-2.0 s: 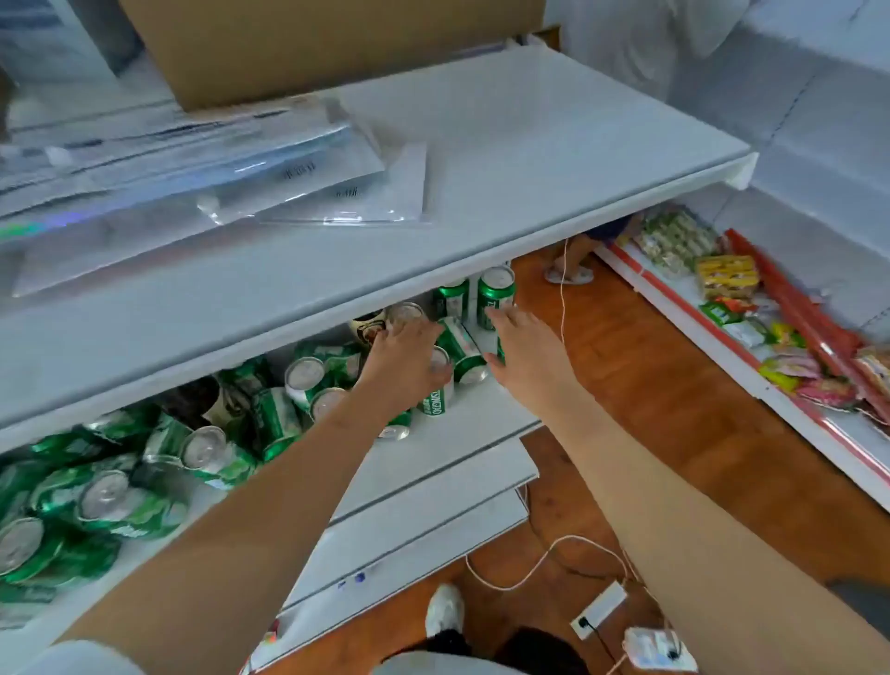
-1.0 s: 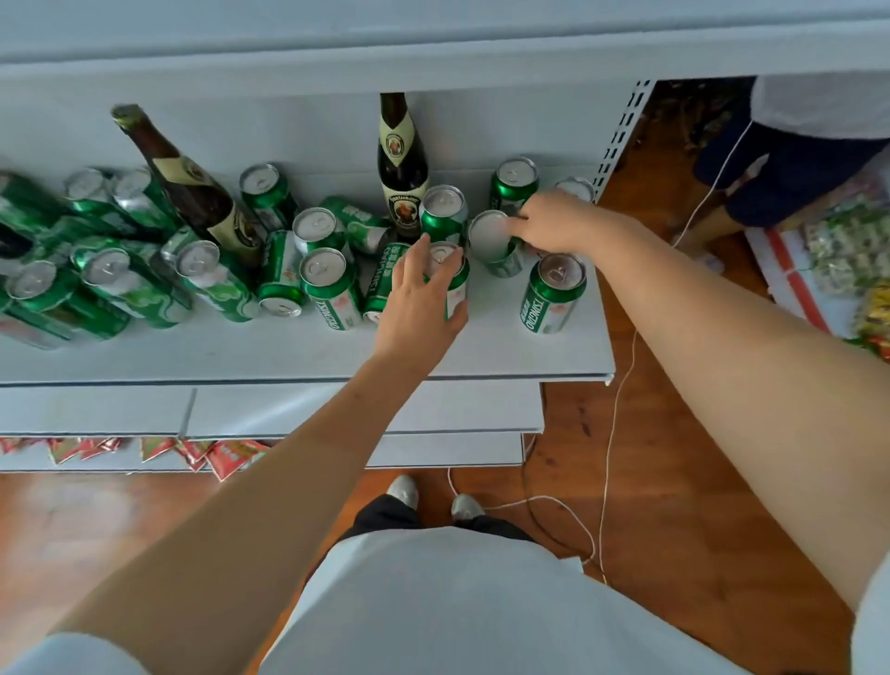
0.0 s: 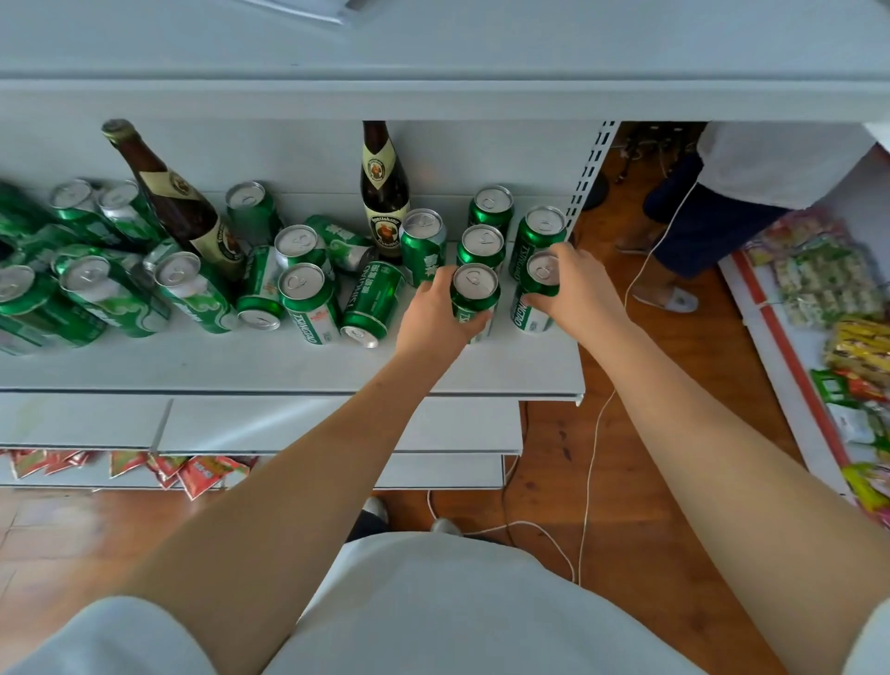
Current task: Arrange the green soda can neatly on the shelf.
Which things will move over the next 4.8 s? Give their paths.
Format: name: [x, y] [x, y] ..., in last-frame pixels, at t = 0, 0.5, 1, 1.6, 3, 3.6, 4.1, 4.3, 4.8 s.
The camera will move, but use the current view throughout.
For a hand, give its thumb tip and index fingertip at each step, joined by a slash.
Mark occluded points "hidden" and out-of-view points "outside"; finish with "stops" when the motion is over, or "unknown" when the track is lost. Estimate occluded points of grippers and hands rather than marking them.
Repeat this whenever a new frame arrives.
green soda can: [371, 302] [377, 292] [390, 318] [371, 312] [371, 316] [371, 316] [371, 316] [371, 316] hidden
green soda can: [341, 242] [341, 242] [341, 242] [341, 242] [328, 230] [330, 207] stops
left hand: [489, 313]/[456, 275] [388, 331]/[353, 294] [404, 352]/[370, 309] [333, 315]/[329, 293] [284, 321]/[238, 317] [255, 291]/[208, 272] [187, 310]/[166, 287] [137, 321]/[96, 302] [113, 294]/[75, 274]
right hand: [521, 301]/[547, 258] [492, 247]/[502, 218] [434, 313]/[416, 289] [379, 329]/[393, 268] [338, 215]/[316, 207] [218, 250]/[218, 244] [230, 223]/[244, 225] [118, 221]/[124, 219] [108, 222]/[102, 220]

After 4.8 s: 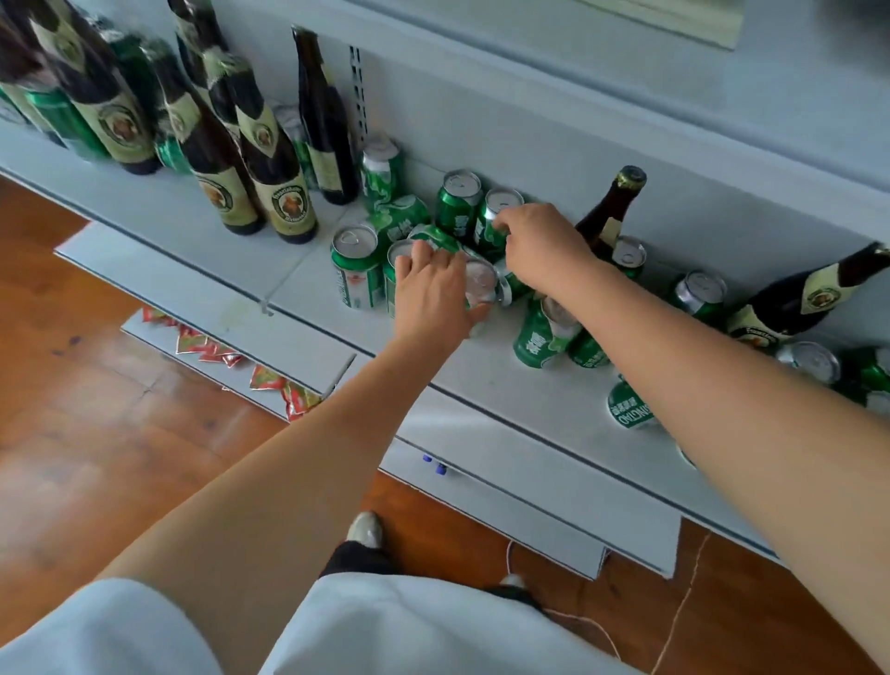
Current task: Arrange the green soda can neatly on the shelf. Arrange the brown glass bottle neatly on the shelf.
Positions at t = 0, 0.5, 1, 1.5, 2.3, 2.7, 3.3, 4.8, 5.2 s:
green soda can: [509, 283] [510, 282] [510, 282] [499, 270] [495, 273] [492, 274] [492, 274] hidden hidden
green soda can: [399, 217] [399, 217] [399, 217] [399, 217] [399, 214] [394, 218] [395, 212] [340, 186] [340, 186]
left hand: [490, 303]/[460, 269] [460, 333]/[452, 268] [457, 301]/[441, 249] [455, 304]/[436, 246] [397, 232]/[362, 241] [387, 233]/[368, 201] [396, 209]/[387, 173] [105, 194]/[118, 176] [73, 144]/[84, 126]
right hand: [523, 238]/[505, 229] [502, 283]/[525, 275] [483, 280]/[523, 261] [536, 245]/[521, 247] [451, 245]/[431, 209] [442, 258]/[429, 207] [468, 228]/[475, 213] [177, 168]/[186, 131] [142, 135]/[193, 120]

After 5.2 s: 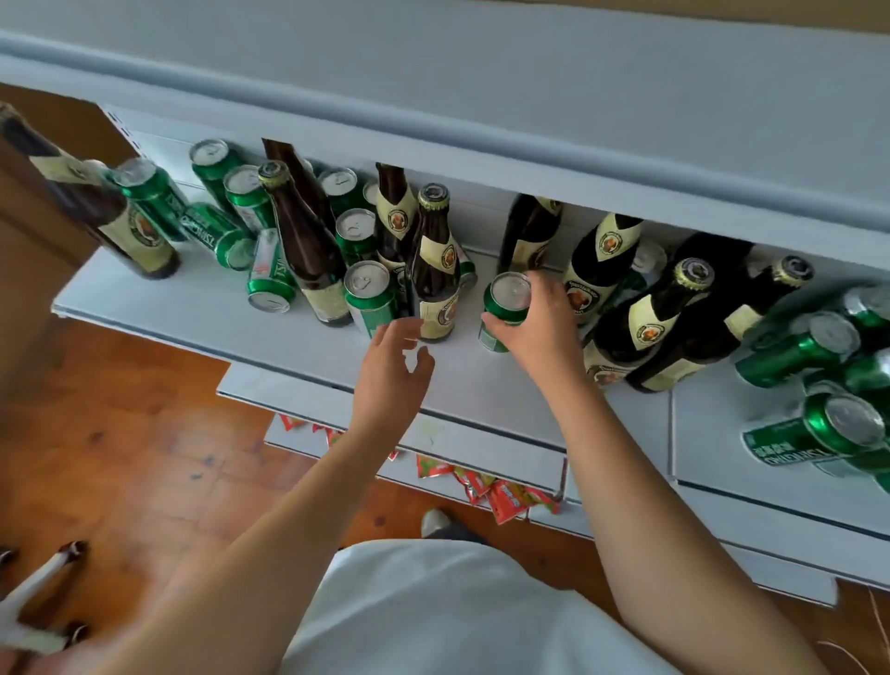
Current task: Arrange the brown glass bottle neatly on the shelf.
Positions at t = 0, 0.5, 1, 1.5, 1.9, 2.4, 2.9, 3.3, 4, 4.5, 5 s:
green soda can: [505, 309] [504, 328] stops
green soda can: [271, 270] [271, 270] [271, 270] [271, 270] [271, 270] [235, 264] [201, 256] [143, 246] outside stops
green soda can: [217, 234] [217, 234] [217, 234] [217, 234] [217, 234] [217, 234] [217, 234] [217, 234] [196, 237] [186, 229] [177, 224]
left hand: [423, 348]/[423, 321] [455, 363]/[461, 341] [404, 341]/[415, 319] [377, 329]/[361, 282] [360, 329]/[346, 273] [166, 340]/[169, 313] [195, 297]/[201, 248] [210, 297]/[230, 267] [130, 237]/[104, 224] [132, 250]/[109, 234] [139, 258]/[122, 221]
right hand: [483, 315]/[523, 280] [483, 257]/[481, 232] [460, 268]/[474, 277] [461, 261]/[467, 239] [527, 204]/[529, 204] [223, 300]/[254, 256] [234, 277]/[271, 246] [227, 257]/[267, 236] [220, 262]/[233, 234] [180, 240]/[210, 211] [162, 200]/[161, 164]

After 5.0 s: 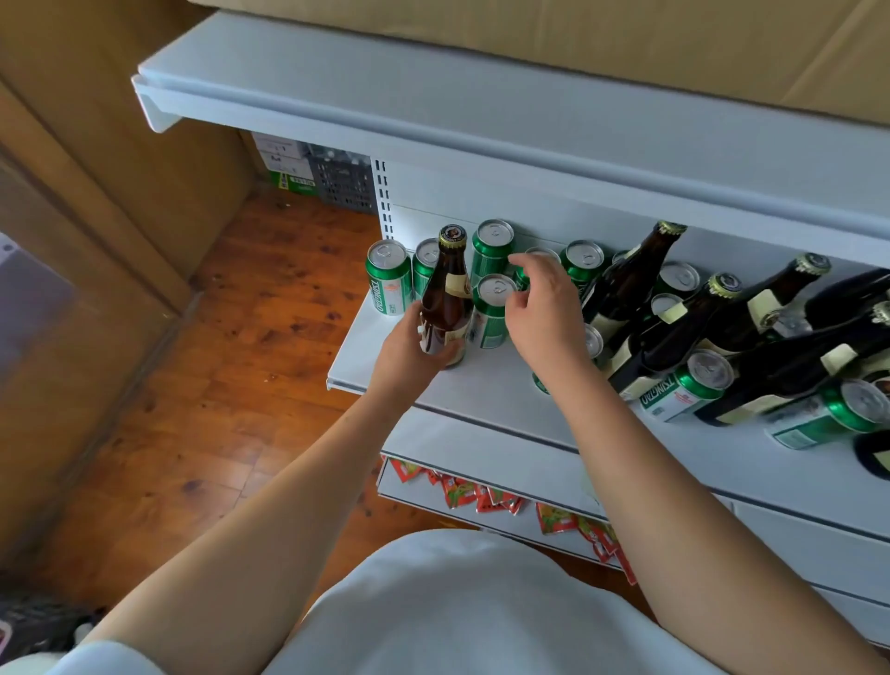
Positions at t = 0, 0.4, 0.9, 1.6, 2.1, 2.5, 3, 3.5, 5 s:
green soda can: [577, 351] [577, 351] [577, 351] [577, 351] [569, 351] [564, 352] [560, 352] [559, 383] [404, 325]
green soda can: [389, 277] [389, 277] [389, 277] [388, 275] [387, 277] [382, 287] [390, 286] [415, 284] [415, 284]
green soda can: [427, 267] [427, 267] [427, 267] [427, 267] [421, 273] [413, 247] [417, 239] stops
brown glass bottle: [446, 299] [480, 322] [525, 320] [532, 293] [532, 293] [532, 293] [532, 293] [532, 293] [589, 341]
left hand: [461, 341]/[431, 301] [492, 361]/[467, 321] [507, 366]/[496, 343] [392, 286]/[352, 243] [401, 293]/[375, 252] [398, 302]/[368, 262] [413, 297]/[382, 260] [434, 343]/[424, 307] [516, 313]/[502, 260]
right hand: [527, 292]/[519, 256] [484, 325]/[512, 282] [516, 302]/[541, 296] [466, 312]/[467, 276] [418, 283]/[424, 238] [409, 255]/[420, 194] [565, 361]/[590, 322] [536, 386]/[577, 349] [553, 342]/[611, 320]

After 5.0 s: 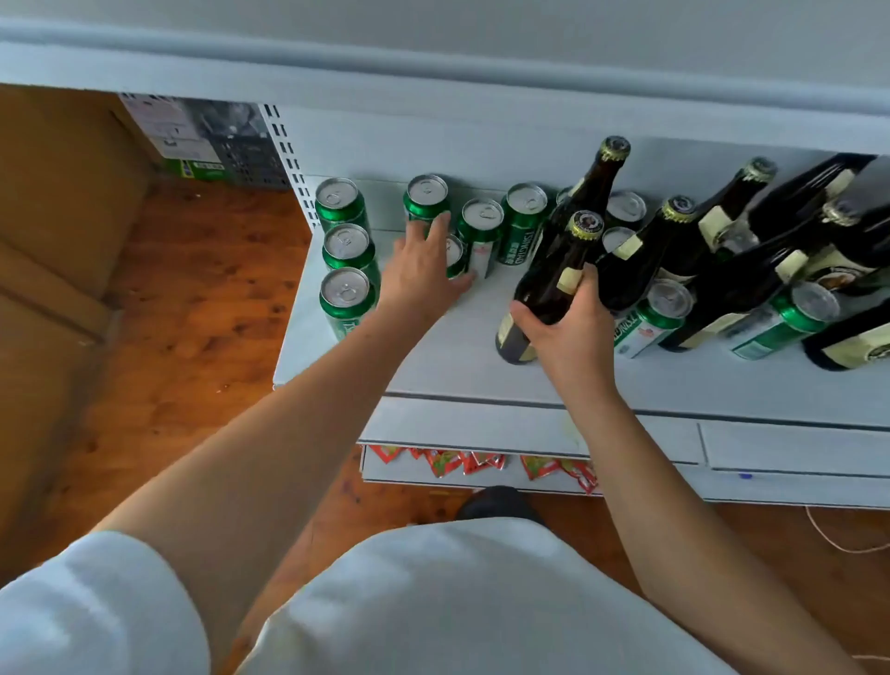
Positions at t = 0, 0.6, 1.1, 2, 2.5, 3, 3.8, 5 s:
brown glass bottle: [548, 292] [601, 330] outside outside outside stops
brown glass bottle: [637, 260] [637, 260] [644, 274] outside outside outside outside outside
brown glass bottle: hidden hidden outside outside outside outside [850, 259] [850, 252]
left hand: [466, 276]/[441, 219] [506, 291]/[530, 251] [650, 305]/[612, 252] outside outside outside [874, 280]/[834, 226] [866, 282]/[819, 240]
right hand: [510, 301]/[566, 265] [562, 331]/[612, 306] [858, 395]/outside outside outside outside outside outside

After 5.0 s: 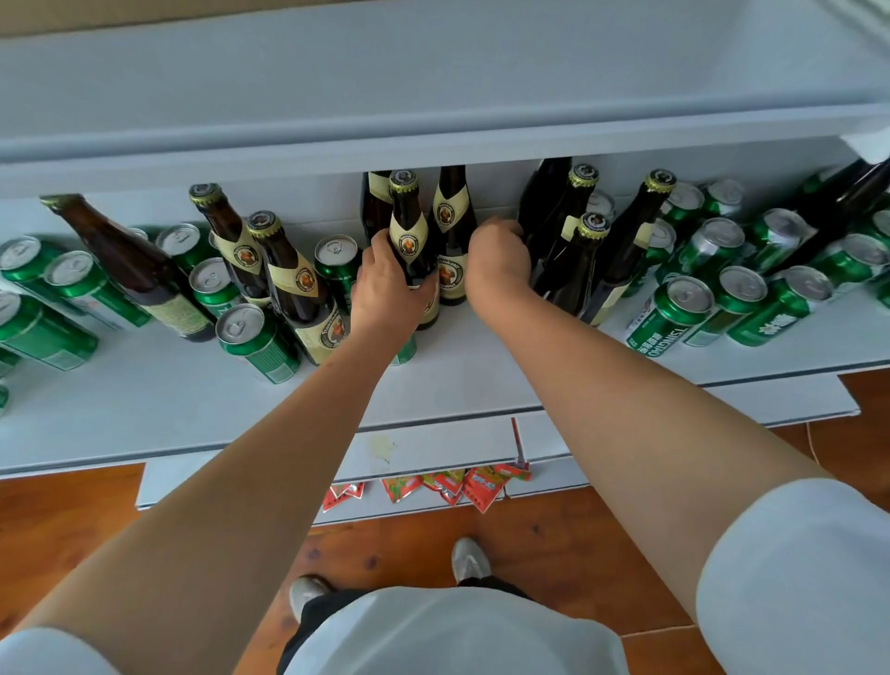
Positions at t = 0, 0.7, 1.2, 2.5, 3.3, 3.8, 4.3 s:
brown glass bottle: [622, 253] [622, 253] [622, 253] [605, 265] [548, 271] [503, 267] [503, 267]
brown glass bottle: [573, 271] [573, 271] [573, 271] [495, 238] [494, 206] stops
green soda can: hidden [494, 339] [809, 375] [833, 313] stops
brown glass bottle: [300, 292] [300, 292] [300, 292] [300, 292] [300, 292] [300, 292] [316, 312]
left hand: [436, 274]/[392, 241] [448, 375]/[455, 301] [629, 364]/[625, 355] [517, 280]/[479, 305] [451, 291]/[456, 268] [260, 351]/[187, 324] [223, 304]/[184, 258]
right hand: [509, 236]/[522, 214] [480, 340]/[524, 314] [814, 347]/[841, 351] [573, 277]/[614, 262] [519, 291]/[551, 270] [453, 339]/[466, 326] [279, 291]/[312, 286]

